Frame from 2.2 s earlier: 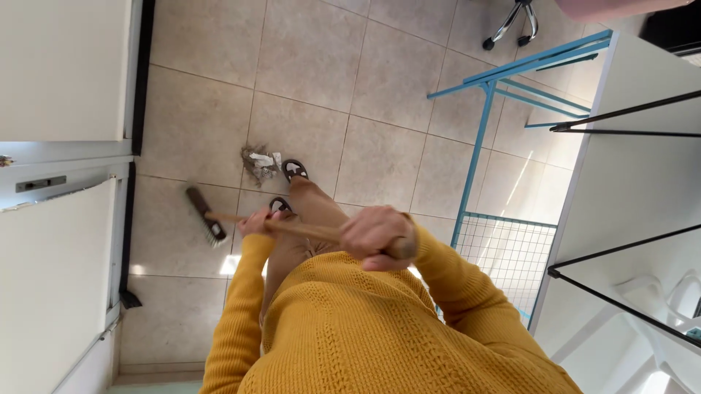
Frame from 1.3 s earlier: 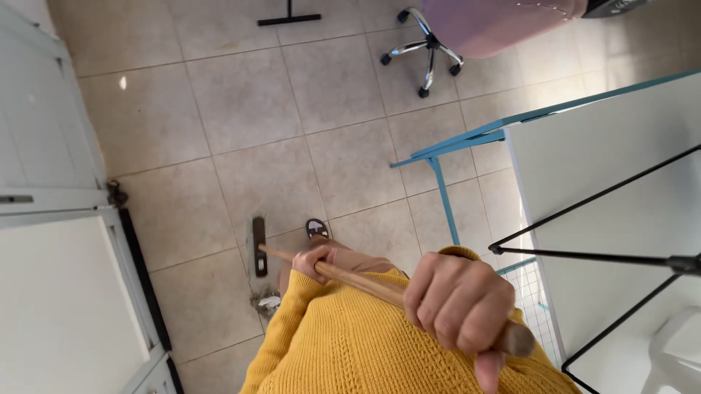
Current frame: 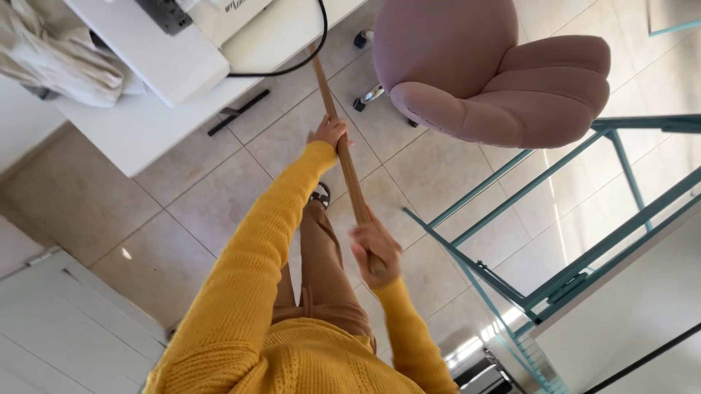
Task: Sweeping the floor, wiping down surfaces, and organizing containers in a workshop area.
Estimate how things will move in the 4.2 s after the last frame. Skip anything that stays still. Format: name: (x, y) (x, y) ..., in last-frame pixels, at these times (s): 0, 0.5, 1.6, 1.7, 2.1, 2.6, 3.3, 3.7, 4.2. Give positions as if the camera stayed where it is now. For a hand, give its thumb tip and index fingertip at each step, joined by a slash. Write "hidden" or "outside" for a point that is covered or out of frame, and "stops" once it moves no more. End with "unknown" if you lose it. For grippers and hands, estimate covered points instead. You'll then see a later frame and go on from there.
wooden-handled broom: (337, 137) (307, 232) (179, 303) (173, 314) (183, 305) (234, 230) (257, 231) (223, 270) (205, 271)
left hand: (349, 146)/(343, 141) (328, 246)/(325, 242) (223, 270)/(218, 269) (213, 293)/(204, 288) (216, 284)/(215, 287) (269, 210)/(260, 210) (265, 225)/(268, 225) (244, 266)/(236, 257) (226, 268)/(217, 259)
right hand: (353, 237)/(359, 247) outside outside outside outside outside outside outside outside

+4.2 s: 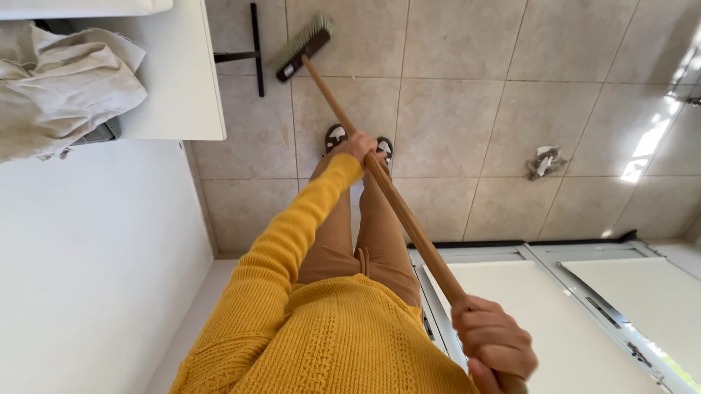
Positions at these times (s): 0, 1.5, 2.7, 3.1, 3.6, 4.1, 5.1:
wooden-handled broom: (367, 156) (302, 285) (244, 181) (255, 165) (269, 203) (275, 252) (56, 234)
left hand: (383, 155)/(369, 156) (320, 250)/(308, 253) (252, 173)/(250, 166) (262, 154)/(261, 144) (277, 192)/(280, 187) (291, 236)/(286, 237) (131, 182)/(116, 186)
right hand: (464, 356)/(486, 364) outside (262, 312)/(260, 299) (283, 282)/(280, 280) (300, 332)/(298, 330) outside/(316, 392) outside

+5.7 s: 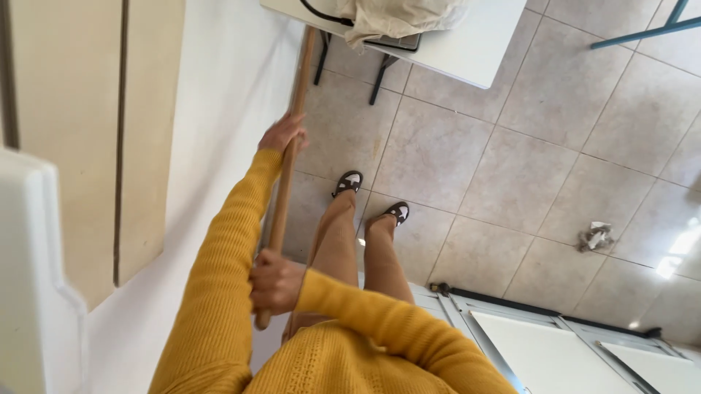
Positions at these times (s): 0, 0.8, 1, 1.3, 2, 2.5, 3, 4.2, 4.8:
wooden-handled broom: (294, 137) (359, 226) (398, 217) (423, 195) (456, 241) (524, 271) (515, 225) (689, 220) (595, 252)
left hand: (306, 142)/(303, 136) (359, 203)/(354, 210) (388, 203)/(383, 207) (409, 188)/(407, 190) (432, 241)/(429, 239) (478, 251)/(477, 252) (466, 213)/(463, 215) (624, 227)/(620, 224) (574, 261)/(571, 256)
right hand: (255, 308)/(263, 303) (391, 344)/(414, 370) outside (557, 320)/(547, 337) outside outside outside outside outside

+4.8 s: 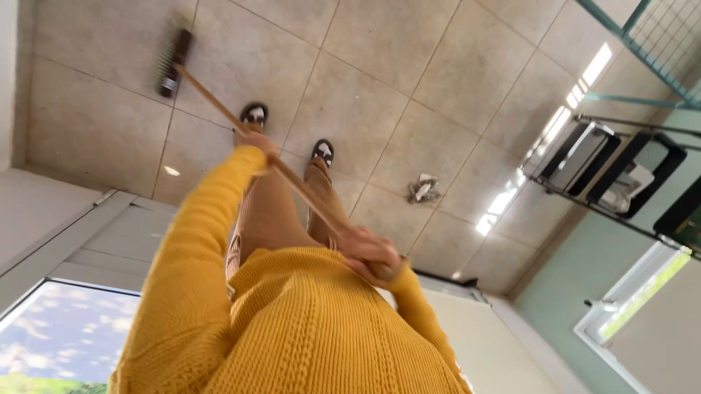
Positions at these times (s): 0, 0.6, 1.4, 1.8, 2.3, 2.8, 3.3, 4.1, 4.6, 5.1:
wooden-handled broom: (268, 156) (219, 175) (226, 185) (45, 257) (81, 284) (227, 285) (393, 292) (439, 282) (472, 223) (539, 297)
left hand: (309, 187)/(309, 182) (245, 160)/(246, 159) (227, 192)/(228, 190) (128, 222)/(119, 207) (161, 233)/(161, 222) (259, 248)/(256, 237) (408, 253)/(402, 251) (435, 243)/(428, 245) (444, 197)/(445, 190) (495, 273)/(498, 270)
right hand: (355, 268)/(366, 264) (328, 266)/(330, 253) unknown

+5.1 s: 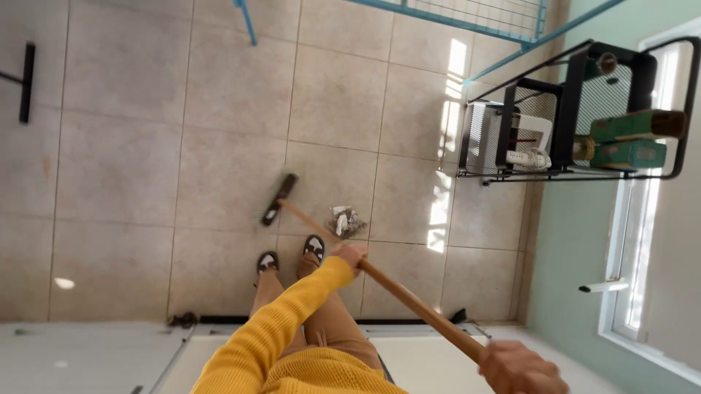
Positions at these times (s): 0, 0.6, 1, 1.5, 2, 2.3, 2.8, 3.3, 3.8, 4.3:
wooden-handled broom: (359, 262) (345, 289) (287, 303) (379, 308) (510, 271) (459, 262) (468, 247) (394, 203) (500, 298) outside
pile of dust and paper scraps: (346, 221) (346, 221) (346, 221) (346, 221) (473, 243) (390, 210) stops
left hand: (358, 263)/(359, 257) (353, 281)/(342, 281) (283, 291)/(273, 295) (350, 294)/(351, 293) (479, 254)/(477, 256) (425, 248)/(424, 248) (446, 241)/(450, 237) (383, 199)/(387, 197) (457, 281)/(463, 280) (527, 393)/(548, 383)
right hand: (504, 376)/(511, 382) outside outside (475, 372)/(489, 377) (681, 349)/(688, 364) (645, 371)/(632, 373) (621, 320)/(619, 335) (486, 273)/(486, 286) outside outside

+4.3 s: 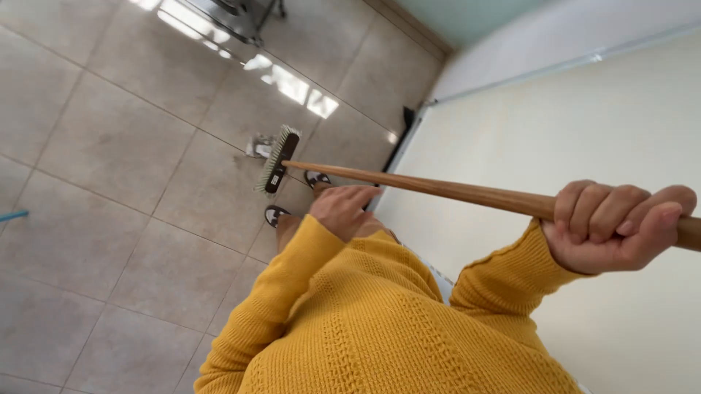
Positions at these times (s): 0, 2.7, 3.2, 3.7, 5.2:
wooden-handled broom: (389, 180) (565, 26) outside (521, 42) outside
left hand: (375, 216)/(378, 189) (580, 31)/(566, 28) (595, 5)/(575, 2) (535, 51)/(518, 46) (522, 13)/(523, 10)

